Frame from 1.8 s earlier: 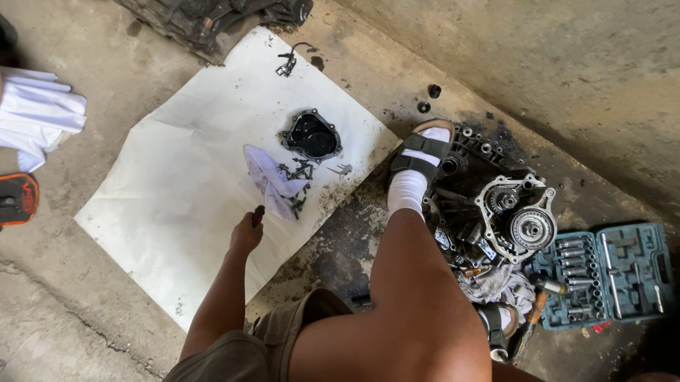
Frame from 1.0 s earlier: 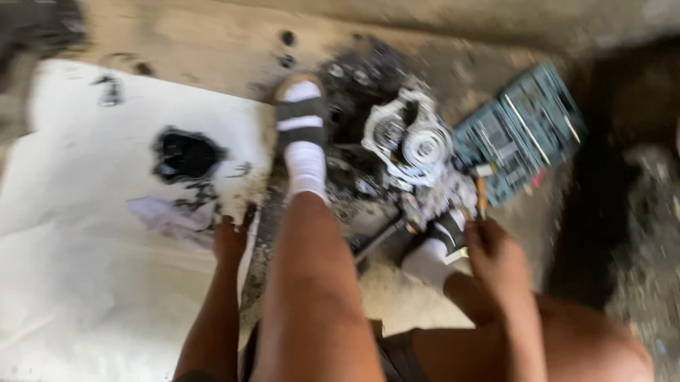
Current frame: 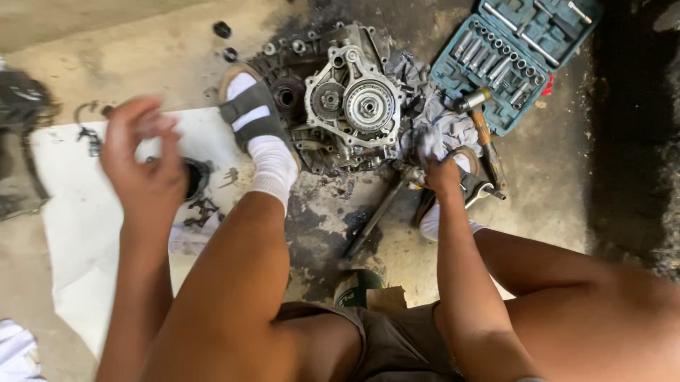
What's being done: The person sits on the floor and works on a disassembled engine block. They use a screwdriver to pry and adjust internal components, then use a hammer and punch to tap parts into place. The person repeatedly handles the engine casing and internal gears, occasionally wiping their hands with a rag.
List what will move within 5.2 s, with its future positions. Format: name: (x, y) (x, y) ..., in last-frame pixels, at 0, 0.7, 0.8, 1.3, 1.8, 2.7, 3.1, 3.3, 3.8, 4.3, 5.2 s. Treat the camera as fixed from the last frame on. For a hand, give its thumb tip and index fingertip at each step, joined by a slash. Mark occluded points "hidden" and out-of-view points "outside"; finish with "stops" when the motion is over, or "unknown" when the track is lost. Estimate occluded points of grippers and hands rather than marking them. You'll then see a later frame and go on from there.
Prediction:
yellow-handled screwdriver: (416, 178) (450, 164) (456, 162) (492, 147) (488, 166) (385, 163) (376, 169) (387, 174) (545, 226) (629, 262) (619, 254)
left hand: (169, 123)/(158, 107) (310, 232)/(324, 208) (295, 225)/(310, 203) (265, 224)/(293, 203) (334, 185)/(336, 150) (332, 168)/(324, 151) (358, 146)/(354, 87) (366, 158)/(380, 79) (367, 152)/(364, 76) (369, 155)/(365, 82) (377, 129)/(372, 85)
right hand: (425, 148)/(429, 163) (489, 155)/(478, 151) (494, 155)/(480, 150) (507, 156)/(492, 150) (501, 167)/(484, 158) (390, 181)/(395, 161) (379, 191)/(380, 174) (394, 187)/(387, 179) (551, 242)/(541, 218) (636, 281)/(590, 268) (611, 278)/(573, 269)

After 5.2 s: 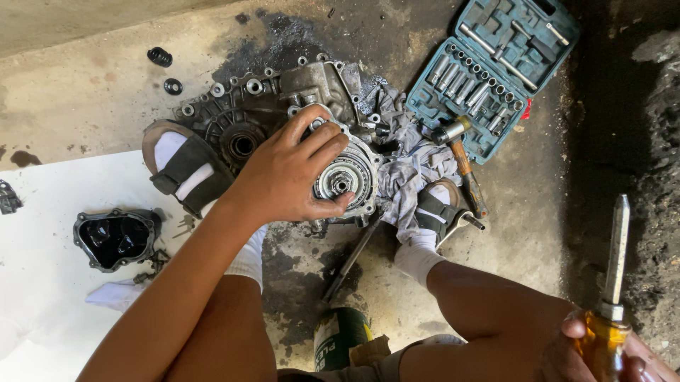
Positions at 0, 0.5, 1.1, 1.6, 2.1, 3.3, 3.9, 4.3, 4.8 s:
yellow-handled screwdriver: (609, 313) (599, 312) (600, 313) (600, 316) (610, 323) (610, 336) (639, 327) (640, 316) (644, 316)
left hand: (350, 193)/(342, 140) (354, 193)/(340, 140) (349, 194)/(324, 154) (323, 200)/(333, 173) (329, 203)/(353, 182) (351, 181)/(319, 186) (321, 220)/(306, 153) (296, 192)/(283, 160) (301, 185)/(280, 164)
right hand: (602, 341)/(561, 325) (596, 342)/(556, 325) (594, 342)/(555, 322) (598, 348)/(557, 326) (607, 358)/(566, 334) (620, 363)/(569, 345) (624, 353)/(570, 333) (622, 340)/(568, 322) (627, 344)/(573, 322)

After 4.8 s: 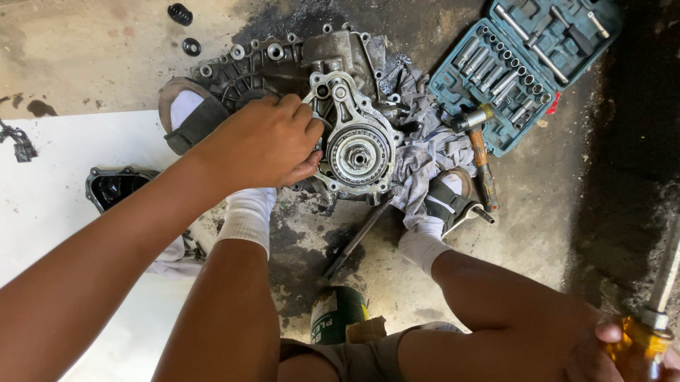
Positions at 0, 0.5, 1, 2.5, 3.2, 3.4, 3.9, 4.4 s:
yellow-handled screwdriver: (651, 324) (650, 326) (652, 321) (657, 291) (435, 298) (440, 298) (435, 276) (415, 223)
left hand: (316, 158)/(296, 134) (315, 152)/(293, 143) (318, 152)/(294, 143) (302, 147)/(302, 127) (320, 177)/(302, 100) (329, 189)/(317, 96) (320, 182)/(322, 105) (322, 174)/(321, 104)
right hand: (629, 349)/(576, 323) (622, 352)/(570, 324) (621, 353)/(571, 322) (640, 342)/(587, 301) (460, 326)/(461, 285) (463, 330)/(462, 283) (448, 313)/(459, 264) (422, 252)/(441, 230)

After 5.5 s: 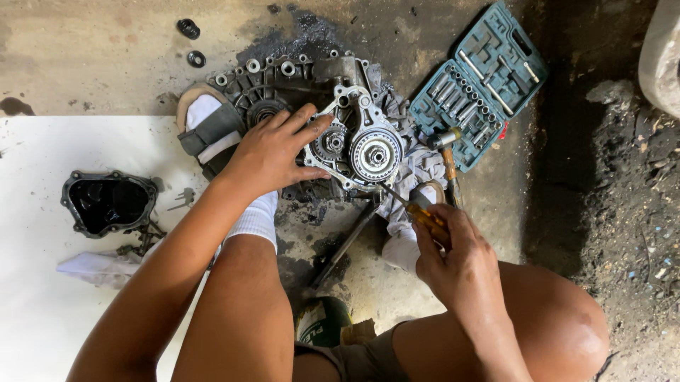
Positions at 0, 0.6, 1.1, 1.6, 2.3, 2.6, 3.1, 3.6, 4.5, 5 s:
yellow-handled screwdriver: (412, 209) (408, 194) (455, 298) (364, 247) (335, 281) (324, 273) (348, 239) (350, 213) (328, 227) (324, 229)
left hand: (327, 179)/(328, 116) (237, 182)/(211, 118) unknown
right hand: (421, 233)/(434, 212) (410, 188)/(416, 179) (468, 302)/(474, 288) (372, 254)/(375, 242) (337, 263)/(339, 256) (315, 281)/(326, 277) (332, 237)/(337, 242) (344, 214)/(347, 210) (331, 215)/(329, 214) (332, 209)/(328, 207)

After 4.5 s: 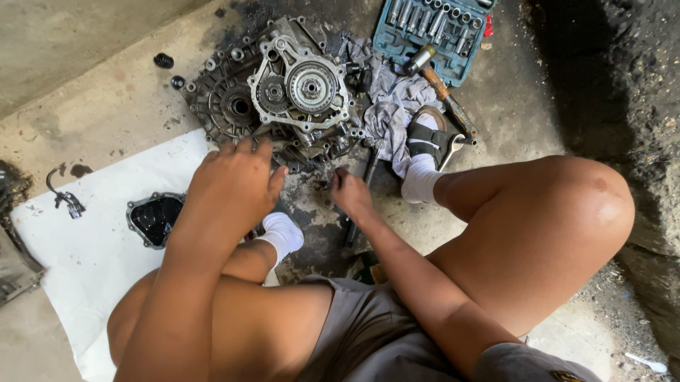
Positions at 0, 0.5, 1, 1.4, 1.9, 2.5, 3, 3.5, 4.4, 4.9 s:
yellow-handled screwdriver: (333, 183) (327, 183) (333, 173) (328, 171) (328, 167) (331, 168) (356, 185) (365, 158) (354, 166) (354, 171)
left hand: (281, 171)/(260, 156) (268, 175)/(252, 169) (303, 138)/(308, 136) (279, 136)/(294, 140) (275, 139)/(286, 137) (279, 135)/(291, 137) (283, 133)/(299, 138) (283, 134)/(298, 138) (296, 130)/(304, 128) (216, 146)/(222, 148)
right hand: (330, 169)/(331, 170) (326, 162)/(325, 163) (323, 156)/(322, 147) (321, 156)/(309, 156) (312, 153)/(314, 167) (314, 158)/(307, 166) (347, 190)/(352, 185) (355, 146)/(354, 148) (346, 145)/(346, 154) (341, 153)/(344, 164)

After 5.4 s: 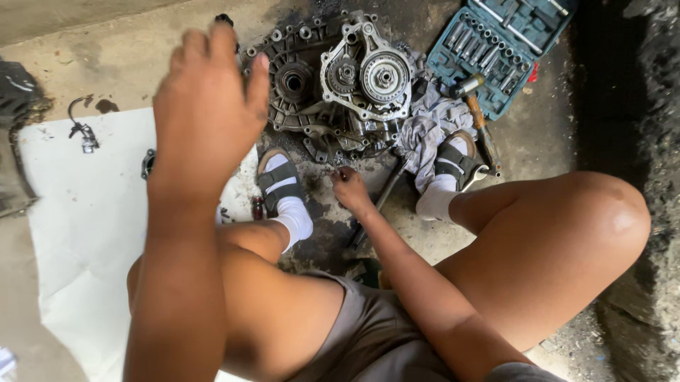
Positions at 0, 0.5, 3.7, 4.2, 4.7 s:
yellow-handled screwdriver: (338, 173) (340, 168) (381, 153) (381, 148) (381, 173)
left hand: (264, 71)/(232, 48) (312, 56)/(287, 49) unknown
right hand: (325, 160)/(326, 170) (333, 158)/(331, 165) (372, 154)/(383, 159) (372, 151)/(383, 152) (373, 172)/(381, 179)

